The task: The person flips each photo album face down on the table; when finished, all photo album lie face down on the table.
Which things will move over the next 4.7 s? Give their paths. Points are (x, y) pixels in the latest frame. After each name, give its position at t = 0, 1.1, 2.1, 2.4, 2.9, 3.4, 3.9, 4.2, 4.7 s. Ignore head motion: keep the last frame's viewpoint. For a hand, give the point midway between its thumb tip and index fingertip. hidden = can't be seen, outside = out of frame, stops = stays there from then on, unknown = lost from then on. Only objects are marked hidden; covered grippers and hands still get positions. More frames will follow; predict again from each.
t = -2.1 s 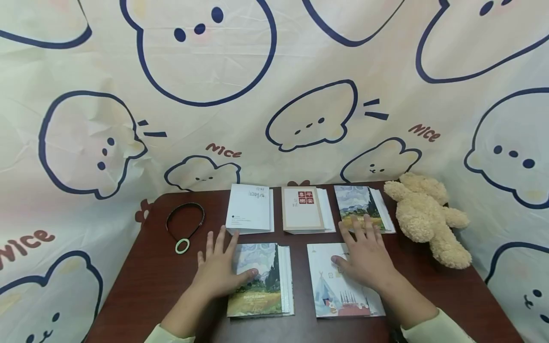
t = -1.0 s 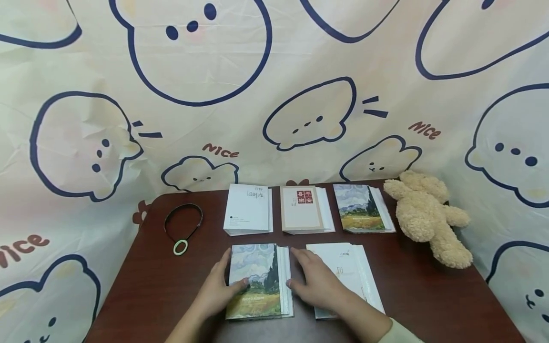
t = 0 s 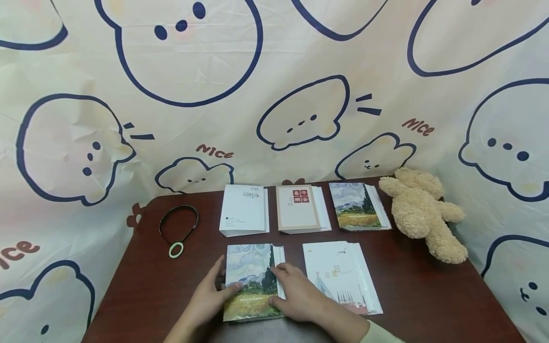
green photo album with landscape painting cover: (253, 282) (246, 275) (250, 274) (253, 273) (261, 271) (274, 270) (282, 271) stops
left hand: (227, 268) (220, 259) (231, 257) (235, 254) (243, 257) (258, 262) (263, 267) (266, 270) (267, 273)
right hand: (263, 284) (253, 280) (247, 273) (250, 267) (258, 260) (271, 258) (282, 256) (289, 256) (296, 259)

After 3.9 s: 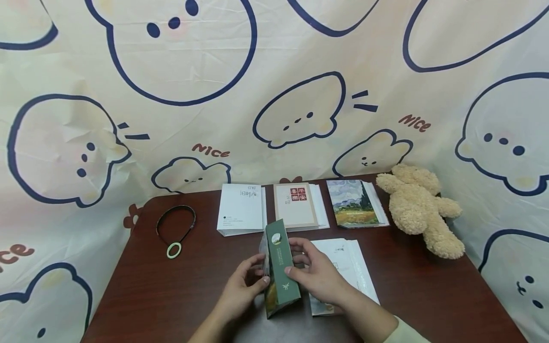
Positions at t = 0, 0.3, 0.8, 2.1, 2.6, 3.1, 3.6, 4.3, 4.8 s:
green photo album with landscape painting cover: (280, 270) (283, 270) (282, 273) (266, 276) (262, 278) (261, 279) stops
left hand: (261, 266) (264, 269) (265, 271) (251, 275) (247, 276) (247, 277) (253, 272) (269, 268) (281, 267)
right hand: (280, 254) (287, 255) (294, 257) (281, 270) (278, 272) (276, 273) (280, 273) (293, 267) (307, 267)

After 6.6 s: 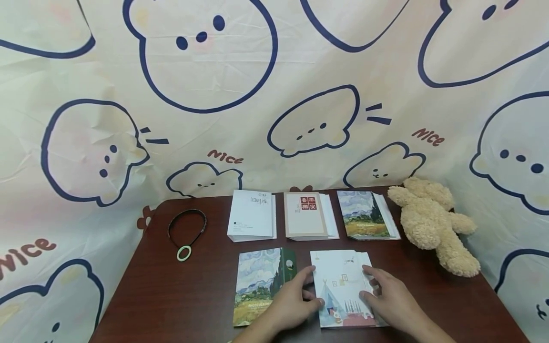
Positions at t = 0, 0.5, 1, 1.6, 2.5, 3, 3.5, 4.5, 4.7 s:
white and blue photo album with tent illustration: (346, 288) (345, 286) (340, 283) (335, 279) (327, 276) (321, 273) stops
left hand: (314, 283) (314, 282) (309, 275) (300, 267) (301, 265) (302, 263) stops
right hand: (356, 282) (353, 283) (347, 280) (340, 278) (332, 275) (327, 274) (321, 274) (319, 271) (321, 269)

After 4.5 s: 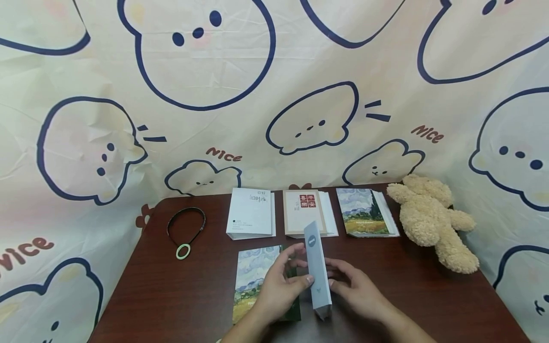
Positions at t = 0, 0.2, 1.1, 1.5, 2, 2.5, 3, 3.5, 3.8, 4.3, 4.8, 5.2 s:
white and blue photo album with tent illustration: (317, 270) (319, 270) (336, 269) (343, 271) (349, 272) (352, 274) (352, 276) (347, 276) (343, 276) (335, 277) stops
left hand: (303, 260) (304, 261) (322, 280) (324, 287) (325, 290) (325, 291) (324, 292) (321, 289) (318, 287) (312, 283) (308, 280) (297, 266)
right hand: (318, 269) (320, 267) (343, 259) (350, 260) (362, 259) (370, 262) (370, 267) (367, 270) (364, 270) (355, 272) (349, 269) (338, 260)

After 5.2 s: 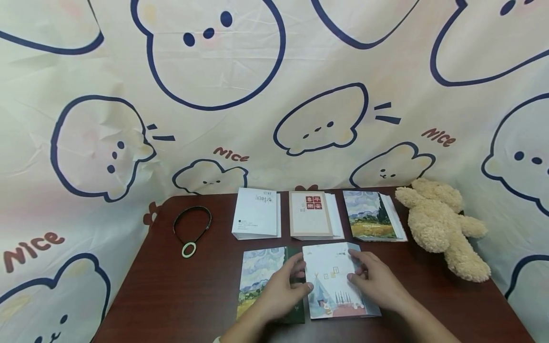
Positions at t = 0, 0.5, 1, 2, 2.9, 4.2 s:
left hand: (302, 268) (286, 250) (270, 239) (242, 225) (230, 225) (228, 224)
right hand: (343, 263) (320, 253) (300, 243) (274, 229) (264, 226) (257, 229)

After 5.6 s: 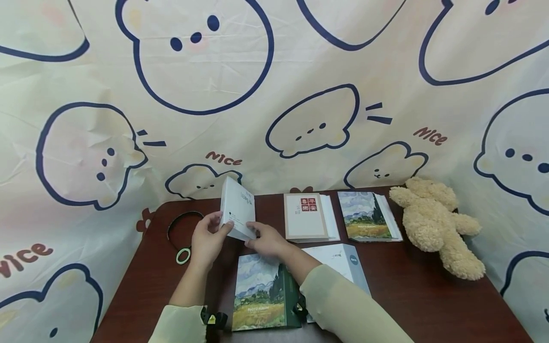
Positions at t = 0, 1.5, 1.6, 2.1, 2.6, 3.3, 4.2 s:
white photo album with small lettering: (238, 209) (239, 207) (239, 207) (245, 207) (255, 208) (260, 210) (256, 214)
left hand: (221, 217) (227, 216) (228, 217) (238, 221) (245, 224) (249, 227) (246, 232)
right hand: (240, 232) (240, 218) (241, 216) (249, 209) (259, 208) (267, 211) (267, 222)

